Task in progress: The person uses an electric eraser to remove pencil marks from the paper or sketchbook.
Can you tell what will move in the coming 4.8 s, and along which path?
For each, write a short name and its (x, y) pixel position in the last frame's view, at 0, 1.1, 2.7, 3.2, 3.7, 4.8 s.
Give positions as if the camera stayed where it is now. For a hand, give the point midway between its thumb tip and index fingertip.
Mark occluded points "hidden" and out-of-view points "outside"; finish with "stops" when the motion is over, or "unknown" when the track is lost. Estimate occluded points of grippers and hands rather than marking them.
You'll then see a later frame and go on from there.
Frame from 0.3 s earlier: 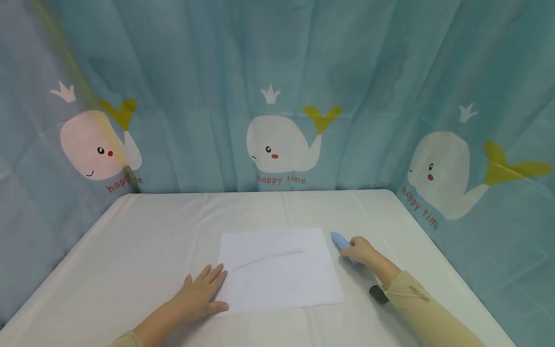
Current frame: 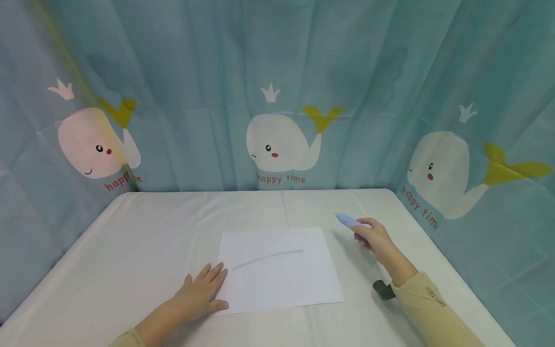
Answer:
light blue electric eraser: (352, 224) (329, 227) (323, 234) stops
right hand: (349, 226) (320, 223) (306, 245) stops

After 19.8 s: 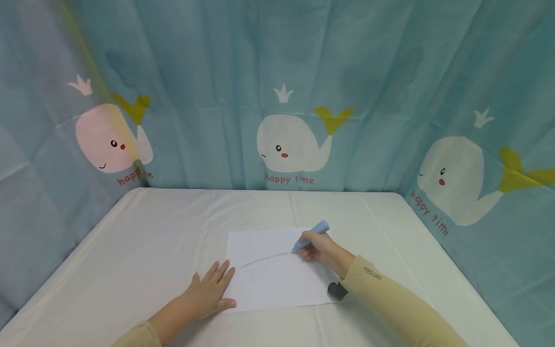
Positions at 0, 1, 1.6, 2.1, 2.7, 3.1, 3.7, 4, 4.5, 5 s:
light blue electric eraser: (310, 236) (305, 236) (304, 235) (303, 237) (300, 239) stops
right hand: (295, 243) (288, 247) (286, 246) (287, 245) (285, 247) stops

